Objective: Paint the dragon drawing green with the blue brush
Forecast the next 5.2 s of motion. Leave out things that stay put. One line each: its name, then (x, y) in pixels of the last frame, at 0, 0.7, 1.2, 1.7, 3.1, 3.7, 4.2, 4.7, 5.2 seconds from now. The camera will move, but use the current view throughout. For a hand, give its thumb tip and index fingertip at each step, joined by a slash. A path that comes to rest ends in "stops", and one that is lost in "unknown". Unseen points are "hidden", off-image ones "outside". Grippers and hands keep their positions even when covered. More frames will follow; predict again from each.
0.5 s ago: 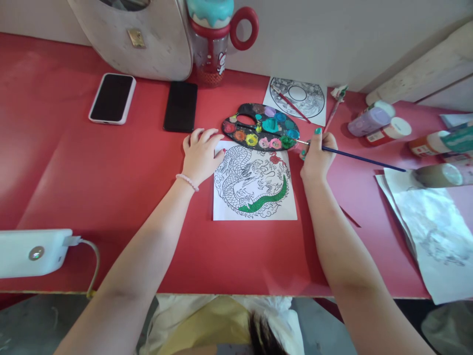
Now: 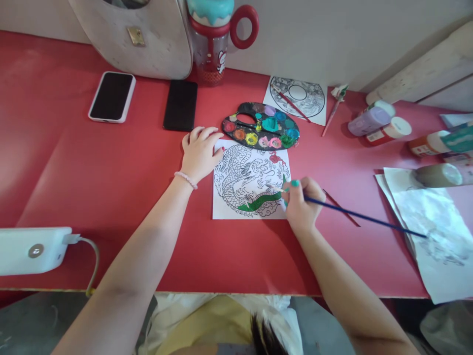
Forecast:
long blue paintbrush: (352, 213) (322, 229) (318, 230) (314, 229) (313, 232) (315, 231) stops
right hand: (291, 178)/(294, 196) (257, 200)/(269, 216) (253, 201)/(266, 217) stops

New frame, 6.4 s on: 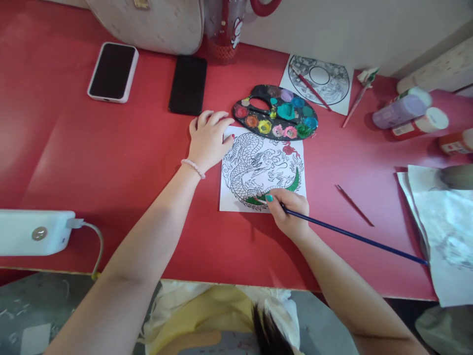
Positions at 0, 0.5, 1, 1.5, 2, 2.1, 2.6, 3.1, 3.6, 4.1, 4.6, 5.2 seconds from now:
long blue paintbrush: (341, 231) (340, 230) (337, 231) (336, 228) (343, 204) (348, 184) (349, 165) (350, 168) (357, 191) (327, 240) (331, 231) (330, 233)
right hand: (263, 194)/(276, 212) (264, 193)/(278, 212) (263, 193)/(277, 212) (263, 193)/(278, 211) (320, 168)/(305, 168) (341, 156)/(327, 156) (334, 134)/(334, 151) (341, 133)/(334, 152) (299, 174)/(303, 189) (268, 210)/(276, 215) (273, 202)/(276, 212) (272, 203)/(274, 212)

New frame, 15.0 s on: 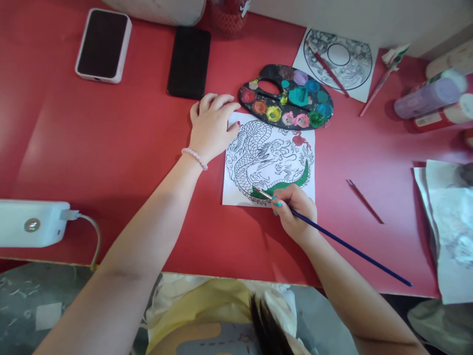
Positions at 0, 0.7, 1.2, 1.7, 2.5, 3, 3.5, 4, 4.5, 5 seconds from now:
long blue paintbrush: (333, 237) (336, 236) (336, 236) (335, 235) (342, 236) (338, 235) (342, 235) (340, 235) (343, 235) (344, 236)
left hand: (238, 123)/(249, 108) (239, 123)/(249, 106) (238, 123)/(250, 105) (239, 124)/(250, 99) (240, 122)/(250, 105) (240, 123)/(252, 103) (241, 124)/(252, 97) stops

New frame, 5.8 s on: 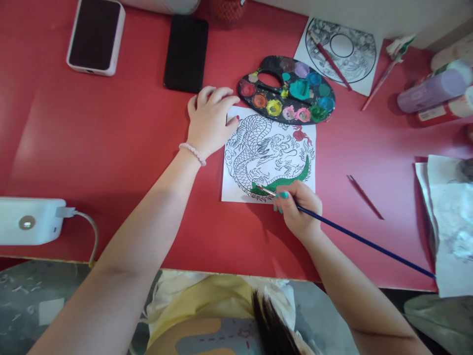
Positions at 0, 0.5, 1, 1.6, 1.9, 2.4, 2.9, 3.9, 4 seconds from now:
long blue paintbrush: (347, 232) (346, 231) (347, 230) (335, 228) (326, 221) (320, 222) (318, 219) stops
left hand: (240, 118)/(249, 95) (236, 119)/(244, 104) (236, 119)/(245, 103) (235, 118)/(243, 104) (234, 118)/(241, 104) stops

